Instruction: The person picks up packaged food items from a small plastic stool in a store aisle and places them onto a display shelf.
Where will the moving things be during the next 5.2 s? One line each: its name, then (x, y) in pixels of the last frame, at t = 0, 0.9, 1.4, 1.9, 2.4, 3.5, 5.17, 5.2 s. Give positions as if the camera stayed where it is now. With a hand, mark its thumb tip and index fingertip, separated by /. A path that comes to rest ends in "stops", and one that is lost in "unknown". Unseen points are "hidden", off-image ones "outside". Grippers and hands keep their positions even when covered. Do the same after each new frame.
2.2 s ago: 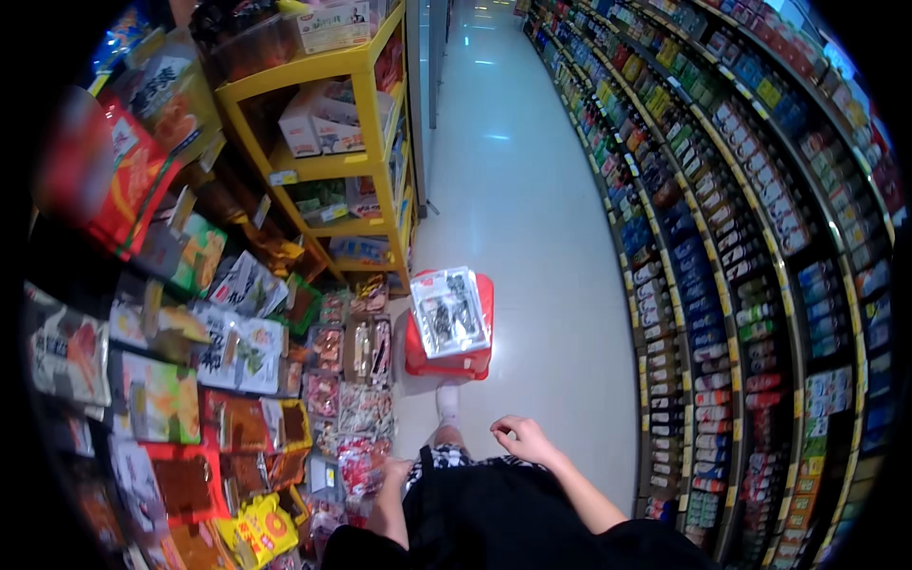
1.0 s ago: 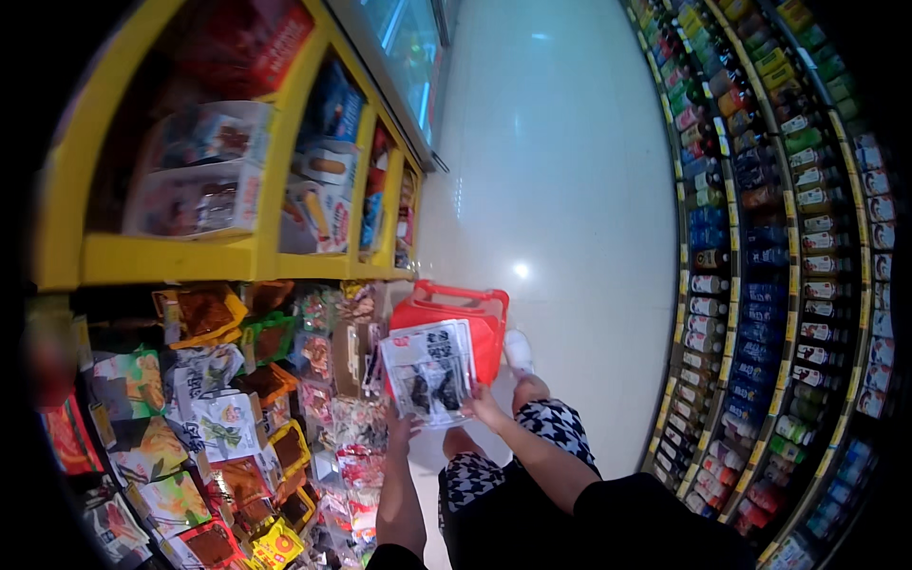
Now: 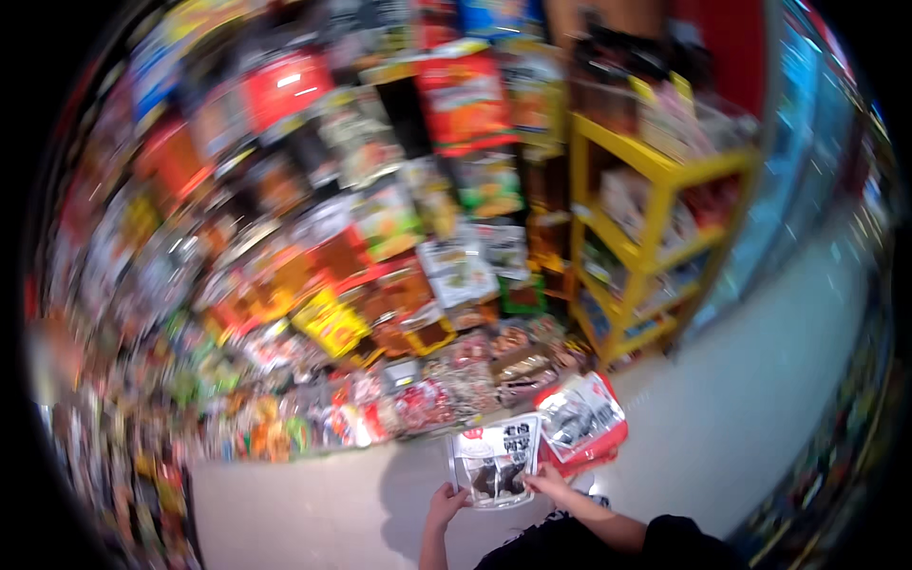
white duck feet snack pouch: (496, 462) (293, 512) (245, 480) (205, 475) (184, 442) (142, 319) (148, 303) (148, 303)
left hand: (466, 493)/(463, 492) (333, 543)/(336, 541) (278, 516)/(285, 517) (236, 506)/(244, 510) (211, 475)/(218, 476) (148, 332)/(154, 337) (166, 367)/(166, 364) (173, 376)/(174, 373)
right hand: (522, 479)/(526, 477) (347, 500)/(352, 493) (298, 474)/(299, 467) (242, 469)/(244, 463) (214, 437)/(216, 431) (158, 318)/(160, 312) (185, 368)/(187, 364) (191, 377)/(193, 375)

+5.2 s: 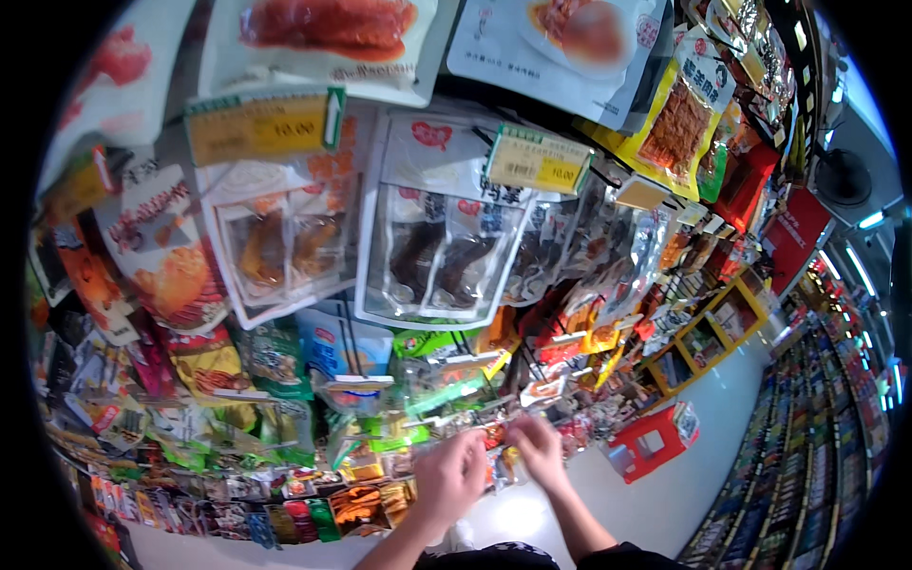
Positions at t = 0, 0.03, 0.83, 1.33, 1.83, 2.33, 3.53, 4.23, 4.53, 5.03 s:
white duck feet snack pouch: (687, 423) (687, 423) (687, 423) (687, 423) (687, 423) (687, 423) (688, 424) (686, 428) (689, 430) (716, 431)
left hand: (481, 451)/(480, 441) (495, 466)/(494, 458) (530, 518)/(522, 520) (486, 522)/(485, 525) (646, 464)/(644, 467) (679, 448)/(675, 452) (669, 431)/(661, 430) (674, 440)/(670, 436) (677, 440)/(675, 436) (701, 434)/(698, 432)
right hand: (511, 437)/(510, 428) (507, 453)/(505, 447) (583, 537)/(580, 527) (633, 539)/(630, 532) (688, 512)/(687, 511) (699, 491)/(696, 490) (685, 446)/(681, 451) (678, 451)/(675, 461) (676, 461)/(677, 462) (700, 459)/(700, 458)

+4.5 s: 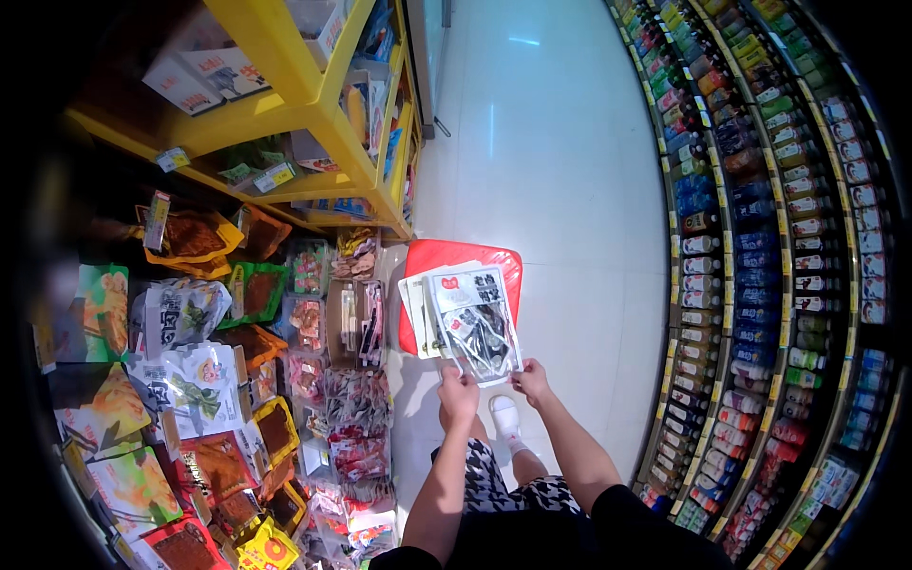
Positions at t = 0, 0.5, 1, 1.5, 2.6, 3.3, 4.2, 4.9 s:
white duck feet snack pouch: (476, 326) (530, 386) (517, 519) outside outside hidden hidden hidden
left hand: (469, 375)/(457, 375) (488, 435)/(473, 446) (480, 530)/(478, 535) outside outside unknown
right hand: (511, 373)/(518, 364) (544, 424)/(544, 413) (544, 508)/(540, 492) outside outside outside unknown

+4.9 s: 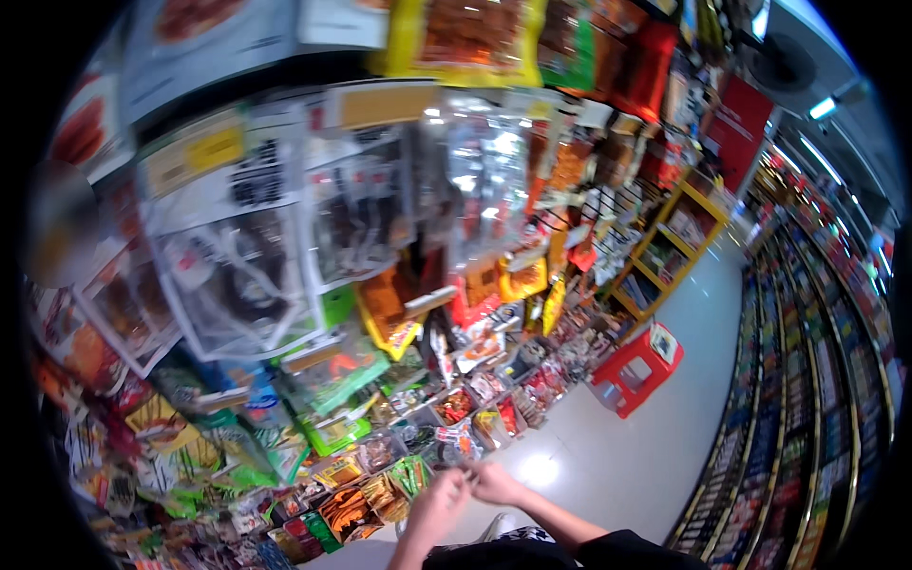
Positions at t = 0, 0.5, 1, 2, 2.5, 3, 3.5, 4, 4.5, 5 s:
white snack packet with yellow cartoon cat: (664, 342) (664, 342) (664, 342) (664, 342) (664, 342) (664, 342) (662, 343) (689, 339) (746, 357) (760, 408)
left hand: (468, 492)/(463, 481) (561, 493)/(554, 480) (607, 459)/(598, 451) (652, 363)/(646, 364) (661, 339)/(658, 343) (648, 350)/(642, 351) (649, 346)/(644, 349) (673, 335)/(671, 333) (734, 352)/(736, 356) (746, 400)/(746, 410)
right hand: (460, 487)/(455, 475) (562, 481)/(563, 465) (606, 477)/(605, 466) (670, 398)/(668, 398) (688, 377)/(685, 380) (674, 365)/(671, 369) (657, 358)/(655, 363) (683, 354)/(681, 357) (734, 367)/(734, 370) (744, 402)/(746, 415)

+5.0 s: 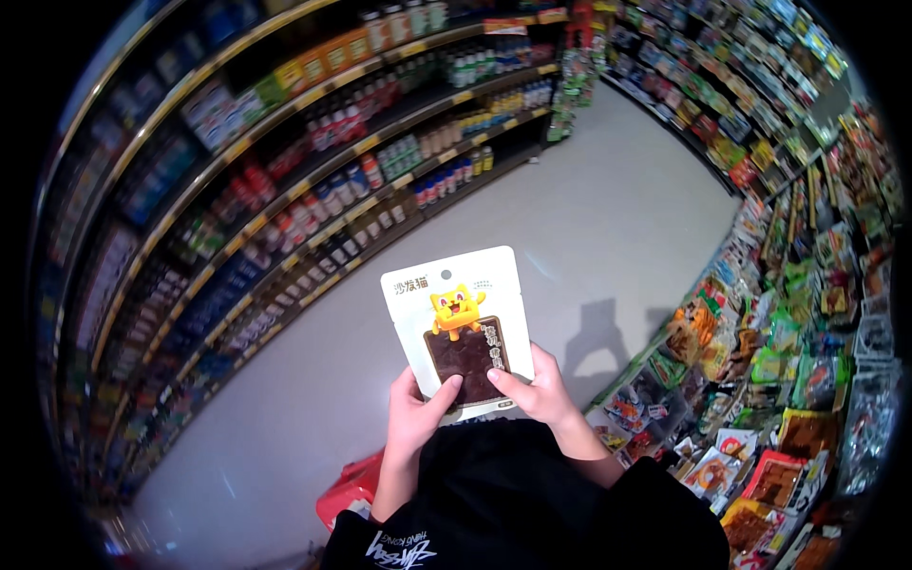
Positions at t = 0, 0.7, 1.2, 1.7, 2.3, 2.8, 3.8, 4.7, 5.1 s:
white snack packet with yellow cartoon cat: (460, 336) (553, 178) (657, 171) (709, 193) (716, 154) (717, 151) (773, 187) (840, 232) (868, 247)
left hand: (457, 379)/(450, 357) (536, 203)/(534, 196) (637, 184)/(638, 184) (695, 193)/(696, 195) (708, 145)/(710, 150) (713, 143)/(717, 147) (771, 176)/(772, 180) (839, 215)/(838, 219) (865, 228)/(864, 234)
right hand: (494, 374)/(490, 342) (567, 210)/(566, 201) (667, 199)/(664, 189) (719, 211)/(715, 205) (724, 163)/(722, 161) (726, 157)/(723, 155) (779, 192)/(780, 192) (839, 227)/(842, 233) (866, 237)/(868, 241)

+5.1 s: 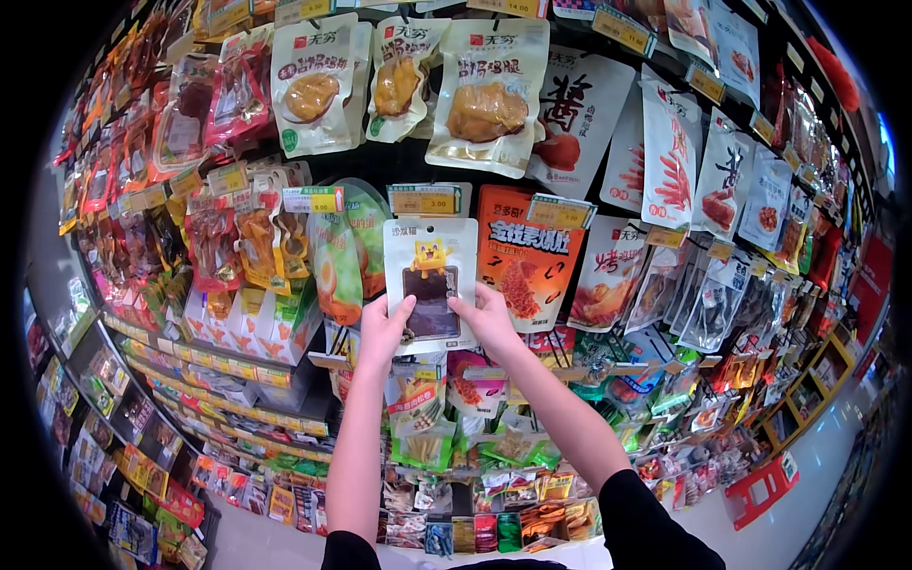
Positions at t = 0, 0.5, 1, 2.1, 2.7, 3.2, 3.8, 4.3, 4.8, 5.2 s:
white snack packet with yellow cartoon cat: (430, 285) (441, 278) (442, 259) (389, 245) hidden hidden hidden hidden hidden hidden
left hand: (413, 298)/(416, 300) (415, 288)/(418, 291) (420, 269)/(424, 273) (544, 562)/(538, 556) (664, 567)/(661, 564) (731, 529)/(729, 529) (763, 512)/(758, 514) (796, 493)/(791, 496) (806, 467)/(804, 469) (802, 455)/(799, 458)
right hand: (452, 301)/(449, 289) (456, 293)/(454, 282) (455, 274)/(457, 261) (617, 544)/(613, 545) (688, 569)/(684, 568) (739, 535)/(735, 535) (773, 508)/(769, 508) (801, 504)/(798, 504) (815, 477)/(811, 478) (809, 474)/(806, 474)

